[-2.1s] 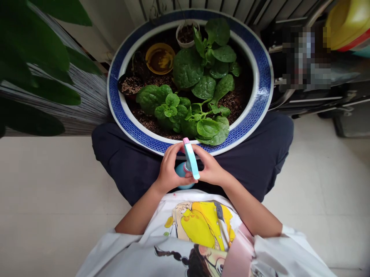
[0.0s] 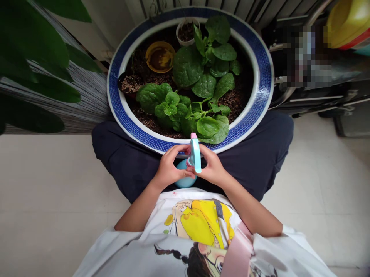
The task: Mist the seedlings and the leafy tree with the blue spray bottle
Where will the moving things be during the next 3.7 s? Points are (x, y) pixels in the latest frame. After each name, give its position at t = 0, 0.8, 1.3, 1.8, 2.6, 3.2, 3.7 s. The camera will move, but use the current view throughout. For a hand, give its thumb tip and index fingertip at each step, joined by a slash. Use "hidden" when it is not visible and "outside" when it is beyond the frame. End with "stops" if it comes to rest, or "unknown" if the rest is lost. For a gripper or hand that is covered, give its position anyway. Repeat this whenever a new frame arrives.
blue spray bottle: (190, 163) (189, 164) (202, 165) (210, 163) (215, 167) (205, 166) (206, 171)
left hand: (199, 176)/(189, 147) (199, 184)/(189, 138) (214, 186)/(207, 138) (228, 182)/(225, 132) (229, 185)/(230, 143) (213, 192)/(199, 136) (205, 208)/(184, 139)
right hand: (185, 167)/(188, 151) (184, 176)/(183, 148) (196, 176)/(197, 145) (210, 164)/(213, 138) (215, 170)/(218, 147) (199, 172)/(200, 143) (200, 160)/(200, 161)

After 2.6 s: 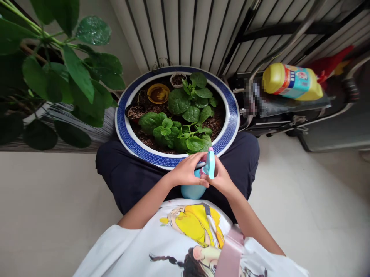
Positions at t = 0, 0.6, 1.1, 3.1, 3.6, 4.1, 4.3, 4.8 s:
blue spray bottle: (201, 174) (193, 173) (193, 176) (205, 173) stops
left hand: (211, 187)/(210, 155) (201, 196)/(188, 149) (192, 205)/(176, 152) (207, 199)/(205, 170) stops
right hand: (200, 175)/(202, 158) (188, 177)/(188, 155) (188, 167)/(188, 169) (199, 165)/(198, 159) (199, 162)/(197, 156) (200, 162)/(199, 160) (200, 161)/(199, 159) (198, 162)/(196, 152)

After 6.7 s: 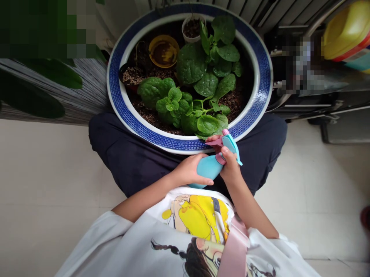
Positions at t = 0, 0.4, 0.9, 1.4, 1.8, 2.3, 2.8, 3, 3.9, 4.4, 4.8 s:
blue spray bottle: (215, 162) (215, 162) (215, 162) (215, 162) (213, 162) (215, 162) (214, 161) (220, 164) hidden hidden (287, 55)
left hand: (215, 185)/(212, 158) (214, 186)/(212, 157) (215, 186)/(213, 156) (214, 186)/(213, 156) (214, 185)/(212, 159) (215, 186)/(212, 157) (216, 185)/(212, 157) (214, 181)/(216, 154) (205, 163)/(215, 159) (206, 164)/(215, 161) (204, 167)/(213, 160)
right hand: (222, 147)/(217, 137) (221, 146)/(213, 144) (219, 147)/(215, 141) (217, 147)/(211, 145) (217, 147)/(213, 136) (218, 147)/(214, 141) (217, 146)/(213, 139) (229, 147)/(227, 143) unknown

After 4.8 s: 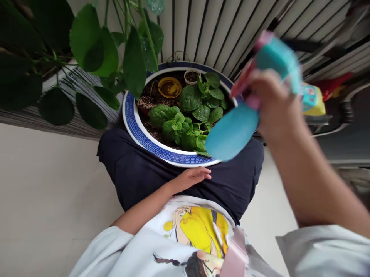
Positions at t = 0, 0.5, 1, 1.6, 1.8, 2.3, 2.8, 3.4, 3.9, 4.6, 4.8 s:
blue spray bottle: (250, 106) (220, 163) (207, 172) (199, 179) (197, 179) (195, 179) (194, 178) (193, 176) stops
left hand: (205, 176)/(211, 172) (208, 188)/(206, 167) (199, 194)/(196, 186) (210, 205)/(198, 155) (213, 187)/(207, 157) (206, 176)/(201, 167) (204, 171)/(198, 167) (201, 171)/(199, 165) (207, 177)/(201, 159) (195, 182)/(192, 165) (196, 183)/(193, 164)
right hand: (235, 100)/(229, 100) (226, 142)/(223, 147) (210, 161)/(207, 161) (191, 194)/(200, 159) (189, 192)/(189, 166) (188, 189)/(185, 172) (185, 189)/(184, 172) (186, 191)/(184, 173) (188, 190)/(185, 174) (187, 190)/(193, 159) (187, 190)/(191, 158)

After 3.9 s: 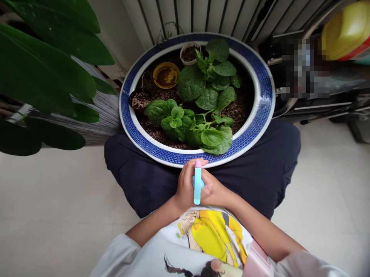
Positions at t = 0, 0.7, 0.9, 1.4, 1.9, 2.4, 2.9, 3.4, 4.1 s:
left hand: (213, 185)/(205, 164) (201, 189)/(196, 169) (202, 190)/(197, 168) (202, 212)/(193, 159) (201, 196)/(196, 161) (201, 190)/(193, 168) (204, 224)/(192, 159) (204, 215)/(193, 157) (198, 201)/(195, 159)
right hand: (195, 197)/(189, 179) (192, 198)/(196, 162) (192, 199)/(193, 163) (191, 200)/(190, 163) (194, 194)/(191, 167) (193, 188)/(190, 170) (189, 207)/(190, 167) (181, 193)/(189, 165) (188, 190)/(192, 167)

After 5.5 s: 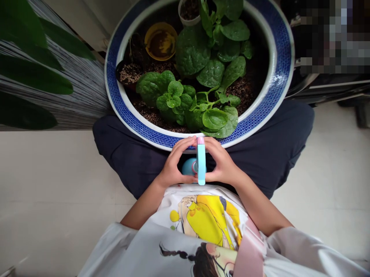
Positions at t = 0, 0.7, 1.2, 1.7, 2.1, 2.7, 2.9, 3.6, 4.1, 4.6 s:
left hand: (200, 185)/(194, 142) (199, 178)/(193, 150) (204, 184)/(195, 138) (202, 174)/(194, 143) (201, 170)/(194, 148) (201, 185)/(193, 139) (200, 180)/(193, 143) (199, 174)/(192, 153) (202, 182)/(191, 139) (201, 178)/(194, 147)
right hand: (193, 175)/(191, 145) (193, 170)/(188, 152) (192, 174)/(190, 143) (193, 170)/(191, 147) (192, 168)/(191, 151) (192, 173)/(190, 144) (192, 175)/(189, 146) (192, 174)/(188, 154) (192, 176)/(189, 145) (193, 175)/(190, 151)

